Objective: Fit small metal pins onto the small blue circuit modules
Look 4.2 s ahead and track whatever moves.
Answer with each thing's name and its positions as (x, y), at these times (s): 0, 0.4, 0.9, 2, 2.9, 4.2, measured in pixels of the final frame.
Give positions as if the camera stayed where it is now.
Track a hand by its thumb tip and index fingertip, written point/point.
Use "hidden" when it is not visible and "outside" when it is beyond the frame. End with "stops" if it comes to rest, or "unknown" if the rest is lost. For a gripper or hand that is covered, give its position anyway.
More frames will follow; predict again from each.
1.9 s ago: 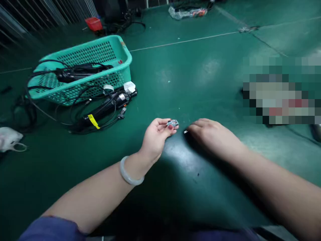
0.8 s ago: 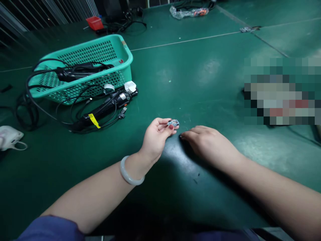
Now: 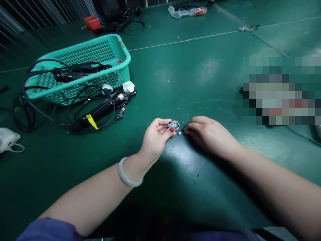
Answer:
small blue circuit module: (174, 125) (180, 132) (179, 131) (101, 147) (164, 121) (174, 126)
rectangular metal loop pin: (181, 133) (183, 132) (182, 131) hidden (186, 139) (186, 139)
left hand: (177, 126)/(170, 123) (185, 136)/(178, 129) (184, 134)/(177, 128) (108, 146)/(105, 144) (160, 116)/(165, 115) (181, 129)/(178, 119)
right hand: (186, 130)/(186, 133) (191, 127)/(187, 131) (190, 128)/(185, 130) (191, 119)/(186, 119) (185, 128)/(178, 127) (182, 130)/(178, 125)

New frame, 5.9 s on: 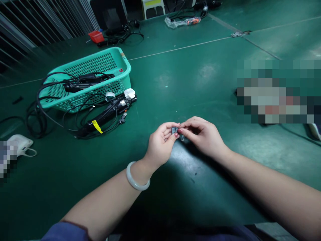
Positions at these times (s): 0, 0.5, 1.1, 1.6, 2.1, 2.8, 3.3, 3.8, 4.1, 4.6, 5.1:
small blue circuit module: (175, 130) (177, 131) (177, 131) (175, 133) (158, 121) (161, 122) (168, 126) (176, 133) stops
tiny metal contact pin: hidden hidden hidden hidden (173, 133) (178, 133) (179, 131) (180, 130) (178, 130) (181, 130) (178, 131)
left hand: (180, 134)/(178, 127) (179, 135)/(180, 126) (179, 135)/(181, 127) (176, 135)/(180, 128) (161, 122)/(159, 118) (165, 122)/(160, 120) (175, 128)/(167, 122) (184, 139)/(175, 129) (186, 140)/(174, 130) (183, 136)/(175, 129) (187, 142)/(174, 131)
right hand: (179, 130)/(178, 129) (180, 131)/(181, 133) (181, 130)/(182, 133) (178, 132)/(182, 136) (181, 129)/(179, 128) (183, 131)/(177, 132) (182, 131)/(179, 134) (181, 129)/(180, 131) (179, 130)/(178, 131) (184, 128)/(183, 131) (181, 132)/(179, 133)

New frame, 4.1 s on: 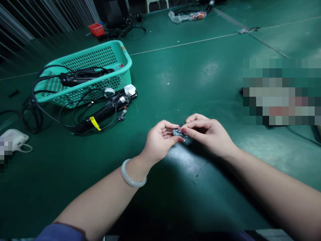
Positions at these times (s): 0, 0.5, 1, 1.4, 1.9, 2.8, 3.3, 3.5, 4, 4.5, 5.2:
small blue circuit module: (178, 133) (177, 131) (177, 132) (167, 123) (171, 124) (175, 127) (174, 125) (175, 127) (177, 130) (178, 131) (174, 126)
tiny metal contact pin: (178, 135) (178, 135) (178, 135) (178, 135) (180, 130) (185, 121) (186, 128) (183, 128) (182, 130) (182, 132) hidden
left hand: (188, 140)/(176, 129) (185, 136)/(177, 127) (189, 142)/(175, 130) (172, 124)/(167, 118) (172, 123)/(172, 116) (175, 125)/(175, 123) (177, 128)/(173, 121) (180, 131)/(173, 125) (182, 134)/(175, 128) (184, 136)/(177, 128) (178, 129)/(172, 123)
right hand: (182, 129)/(180, 131) (187, 127)/(186, 130) (184, 131)/(181, 132) (185, 129)/(182, 129) (178, 132)/(179, 136) (191, 122)/(185, 123) (189, 128)/(186, 130) (185, 127)/(185, 129) (186, 130)/(183, 134) (183, 131)/(184, 133) (188, 130)/(184, 130)

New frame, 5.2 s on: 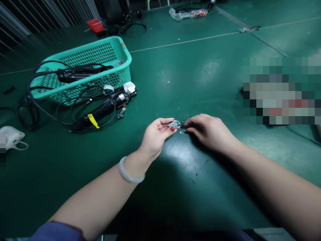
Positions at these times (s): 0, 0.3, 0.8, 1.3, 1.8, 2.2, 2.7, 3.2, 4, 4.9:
small blue circuit module: (174, 125) (176, 125) (178, 128) (175, 125) (175, 125) (176, 125) (176, 125) (176, 126) (177, 128) (115, 142)
rectangular metal loop pin: (183, 132) (182, 131) (182, 127) (191, 125) (187, 122) (185, 126) (184, 130) (184, 130) (179, 127) hidden
left hand: (178, 127)/(172, 121) (179, 128)/(174, 120) (184, 133)/(179, 125) (180, 129)/(175, 121) (180, 129)/(174, 122) (180, 129)/(175, 122) (181, 129)/(175, 123) (180, 129)/(175, 122) (182, 132)/(178, 123) (119, 144)/(118, 139)
right hand: (188, 128)/(184, 128) (186, 129)/(185, 132) (190, 124)/(184, 129) (197, 123)/(194, 127) (194, 122)/(189, 118) (186, 128)/(191, 132) (191, 126)/(181, 128) (190, 127)/(187, 130) (188, 124)/(182, 127) (189, 121)/(185, 119)

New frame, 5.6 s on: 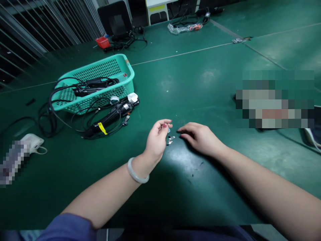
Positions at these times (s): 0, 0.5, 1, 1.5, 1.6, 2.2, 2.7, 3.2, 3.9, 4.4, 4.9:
small blue circuit module: (167, 129) (164, 131) (170, 134) (171, 134) (172, 134) (172, 134) (172, 135) (174, 136) (173, 136) (163, 128) (165, 129)
rectangular metal loop pin: (172, 138) hidden hidden hidden hidden hidden hidden hidden hidden (178, 138) (178, 135)
left hand: (166, 124)/(170, 122) (165, 130)/(166, 126) (175, 136)/(173, 127) (177, 140)/(175, 126) (177, 140)/(175, 127) (176, 138)/(175, 128) (176, 138)/(177, 128) (176, 140)/(177, 128) (177, 140)/(177, 130) (166, 130)/(165, 124) (167, 130)/(167, 124)
right hand: (182, 134)/(177, 133) (178, 137)/(175, 139) (181, 130)/(178, 129) (176, 133)/(177, 136) (175, 133)/(176, 136) (176, 132)/(178, 137) (178, 134)/(175, 136) (178, 133)/(178, 137) (177, 134)/(177, 138) (180, 138)/(177, 134) (180, 133)/(178, 135)

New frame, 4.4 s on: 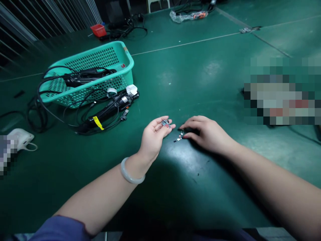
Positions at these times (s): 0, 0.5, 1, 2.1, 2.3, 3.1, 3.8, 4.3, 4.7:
small blue circuit module: (166, 123) (167, 124) (168, 124) (168, 125) (168, 125) (170, 125) stops
left hand: (169, 125)/(168, 118) (171, 125)/(169, 118) (170, 125)/(169, 120) (173, 129)/(171, 120) stops
right hand: (184, 134)/(180, 130) (183, 128)/(181, 131) (186, 128)/(184, 128) (185, 131)/(181, 131) (184, 130)/(177, 130) (183, 134)/(178, 134) (183, 134)/(182, 134) stops

